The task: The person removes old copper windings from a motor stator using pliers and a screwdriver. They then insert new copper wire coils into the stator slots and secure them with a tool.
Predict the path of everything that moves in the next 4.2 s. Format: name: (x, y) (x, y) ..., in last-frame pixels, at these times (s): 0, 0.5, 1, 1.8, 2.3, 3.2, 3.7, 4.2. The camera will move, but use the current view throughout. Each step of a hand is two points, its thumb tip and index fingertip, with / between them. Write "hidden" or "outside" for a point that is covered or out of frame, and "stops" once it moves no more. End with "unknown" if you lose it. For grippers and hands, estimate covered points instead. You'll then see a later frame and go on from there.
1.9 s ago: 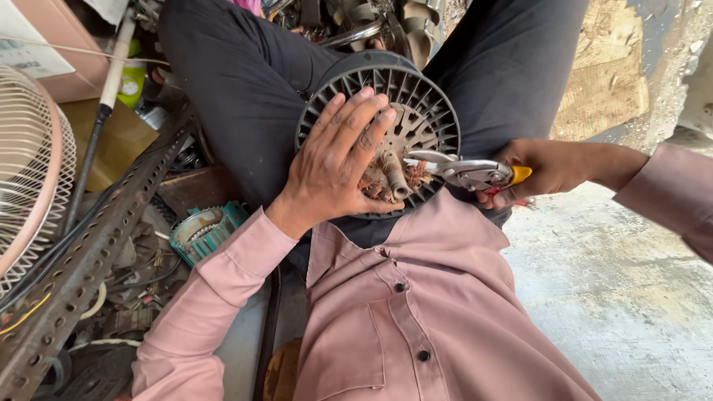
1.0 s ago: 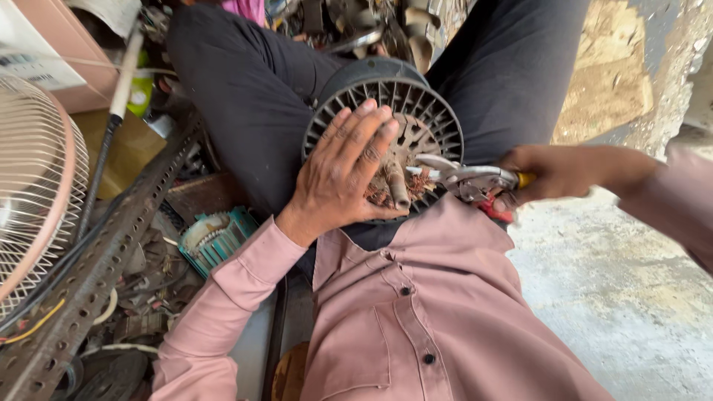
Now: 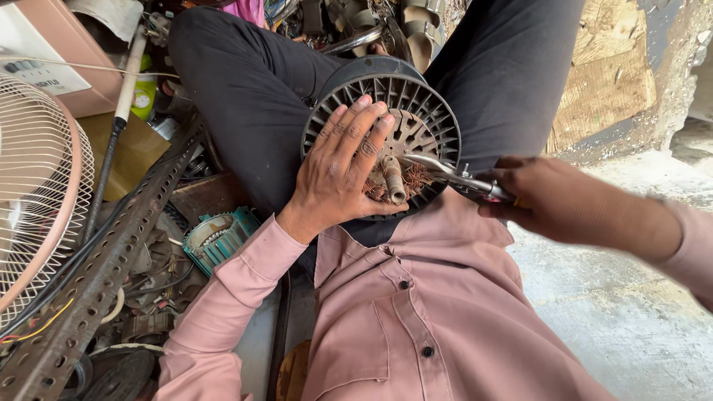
metal motor stator with copper windings: (393, 157) (395, 157) (395, 158) (398, 157) (406, 160) (413, 142) (411, 147) (405, 165)
metal snips with yellow and red handles: (468, 183) (472, 176) (468, 176) (470, 174) (481, 178) outside hidden hidden
left hand: (412, 206)/(388, 115) (413, 207)/(392, 119) (411, 207)/(389, 119) (417, 204)/(393, 119) (423, 209)/(402, 123) (430, 190)/(410, 86) (428, 203)/(411, 102) (449, 215)/(399, 122)
right hand: (480, 217)/(495, 210) (514, 203)/(485, 198) (483, 206)/(494, 187) (481, 203)/(502, 207) (498, 208)/(504, 191) outside outside outside

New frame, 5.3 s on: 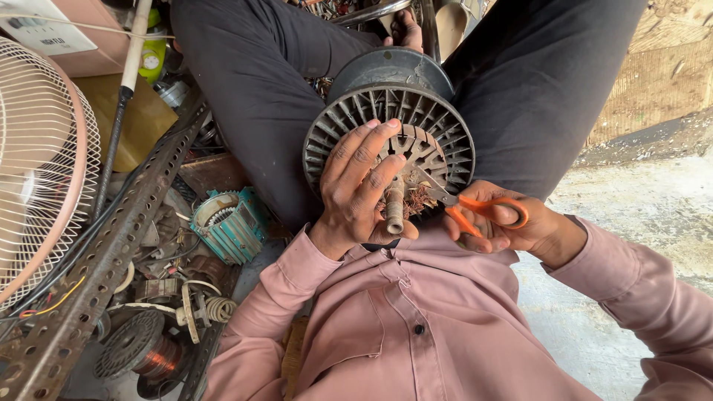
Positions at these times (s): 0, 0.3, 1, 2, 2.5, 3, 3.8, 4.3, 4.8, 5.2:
metal motor stator with copper windings: (401, 169) (400, 170) (399, 169) (396, 168) (405, 159) (398, 174) (421, 153) (390, 144) (383, 174) (388, 163)
orange-handled scissors: (459, 206) (455, 205) (442, 206) (450, 217) outside outside outside outside outside hidden
left hand: (415, 228)/(401, 153) (413, 228)/(400, 156) (412, 227)/(396, 148) (412, 227)/(394, 146) (431, 205)/(407, 123) (409, 257)/(419, 147) (243, 151)/(308, 145) (235, 222)/(261, 163) (369, 203)/(386, 113) (379, 197)/(421, 96)
right hand: (507, 210)/(461, 237) (498, 216)/(465, 234) (452, 228)/(449, 202) (467, 260)/(463, 242) outside outside (409, 215)/(444, 49) (393, 190)/(364, 115) outside outside

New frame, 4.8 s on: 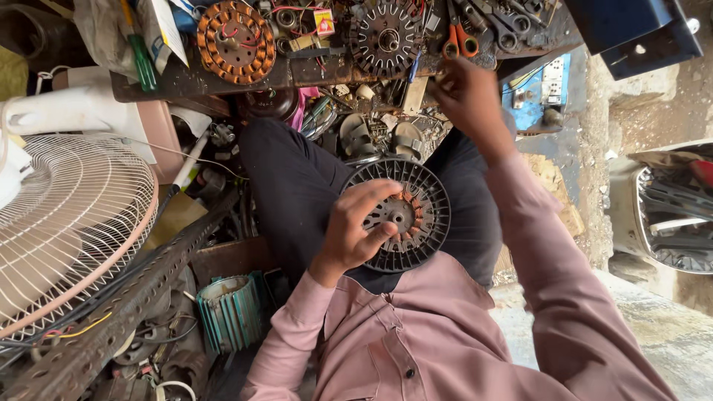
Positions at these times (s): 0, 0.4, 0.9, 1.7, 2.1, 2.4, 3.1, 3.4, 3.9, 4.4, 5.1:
blue-handled screwdriver: (418, 58) (446, 85) (490, 257) (465, 272) (453, 263) (434, 252) (422, 244) (447, 253) (457, 246) (434, 243) (429, 224)
left hand: (394, 227)/(397, 185) (398, 229)/(413, 182) (412, 199)/(412, 176) (416, 190)/(414, 168) (418, 192)/(413, 166) (421, 196)/(416, 167) (420, 202)/(414, 170) (418, 200)/(416, 171) (421, 202)/(416, 172) (421, 211)/(419, 168) (416, 208)/(413, 165)
right hand: (429, 87)/(439, 71) (453, 97)/(459, 81) (526, 261)/(523, 254) (499, 278)/(501, 268) (474, 258)/(472, 253) (452, 253)/(438, 235) (457, 228)/(434, 222) (480, 250)/(464, 235) (486, 244)/(470, 231) (465, 236)/(442, 224) (451, 203)/(438, 214)

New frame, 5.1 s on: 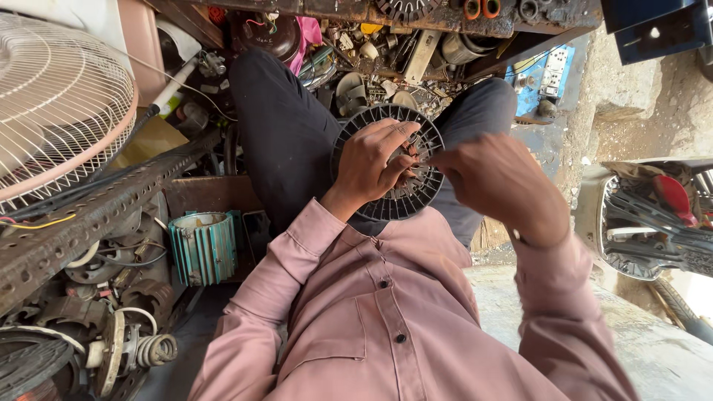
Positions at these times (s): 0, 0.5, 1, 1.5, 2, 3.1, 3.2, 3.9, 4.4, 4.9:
blue-handled screwdriver: (432, 164) (457, 217) (427, 208) (416, 180) (446, 210) (420, 203) (418, 194) (477, 199) (463, 192) (449, 177)
left hand: (415, 158)/(416, 120) (406, 158)/(400, 120) (419, 167)/(423, 128) (422, 164)/(418, 134) (421, 157)/(418, 139) (417, 156)/(415, 139) (415, 155)/(414, 141) (422, 153)/(427, 147) (428, 174)/(446, 163) (417, 158)/(420, 112)
right hand: (449, 160)/(433, 171) (469, 233)/(457, 212) (437, 227)/(426, 204) (442, 187)/(419, 184) (461, 229)/(447, 207) (435, 221)/(418, 200) (439, 211)/(422, 201) (484, 214)/(477, 197) (470, 204)/(463, 187) (468, 191)/(447, 176)

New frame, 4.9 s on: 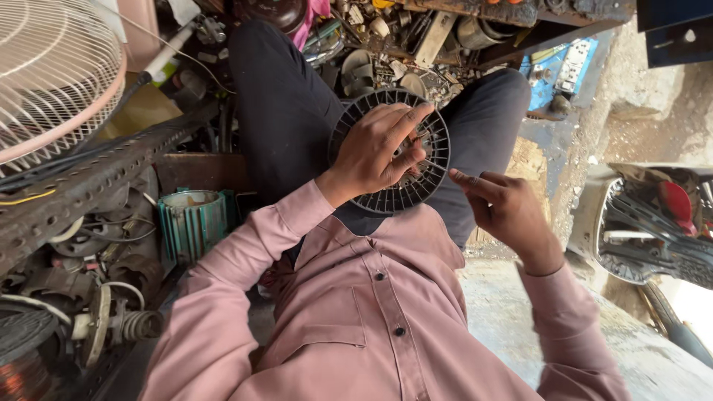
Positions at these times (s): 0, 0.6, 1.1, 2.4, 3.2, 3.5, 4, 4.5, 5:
blue-handled screwdriver: (452, 174) (427, 173) (466, 190) (426, 175) (455, 198) (447, 195) (443, 183) (431, 179) (424, 154)
left hand: (421, 154)/(429, 104) (412, 216)/(430, 149) (404, 203)/(442, 157) (418, 200)/(432, 141) (395, 201)/(445, 153) (407, 204)/(435, 129) (417, 186)/(427, 129) (418, 188)/(426, 129) (410, 188)/(424, 128)
right hand: (470, 189)/(451, 173) (450, 189)/(428, 180) (479, 203)/(466, 190) (440, 192)/(425, 184) (465, 214)/(457, 194) (457, 210)/(449, 192) (449, 200)/(438, 179) (445, 197)/(426, 176) (437, 178)/(432, 178)

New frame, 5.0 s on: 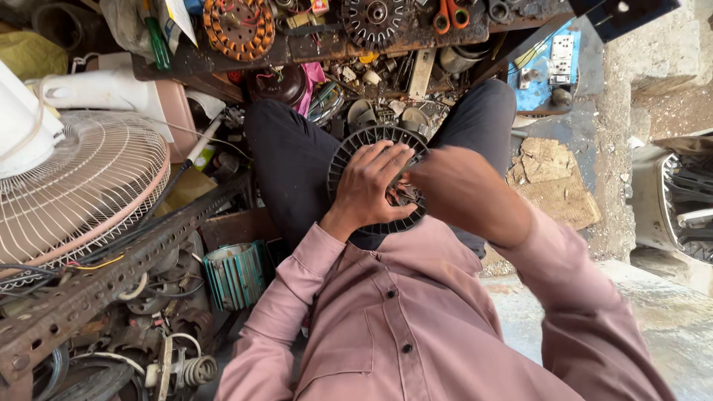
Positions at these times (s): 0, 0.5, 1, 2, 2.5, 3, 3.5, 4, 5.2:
blue-handled screwdriver: (412, 170) (420, 187) (426, 189) (436, 192) (418, 184) (442, 188) (434, 173) (423, 183) (438, 192)
left hand: (413, 205)/(409, 149) (419, 203)/(415, 148) (413, 201)/(407, 155) (411, 211)/(425, 159) (412, 212)/(425, 160) (414, 216)/(425, 157) (409, 183)/(405, 159) (404, 183)/(404, 171) (405, 185)/(401, 182)
right hand: (430, 189)/(425, 190) (439, 193)/(418, 188) (410, 180)/(411, 181) (449, 205)/(434, 190) (443, 189)/(423, 191) (455, 204)/(443, 192) (422, 184)/(427, 175) (419, 190)/(419, 180) (432, 193)/(434, 192)

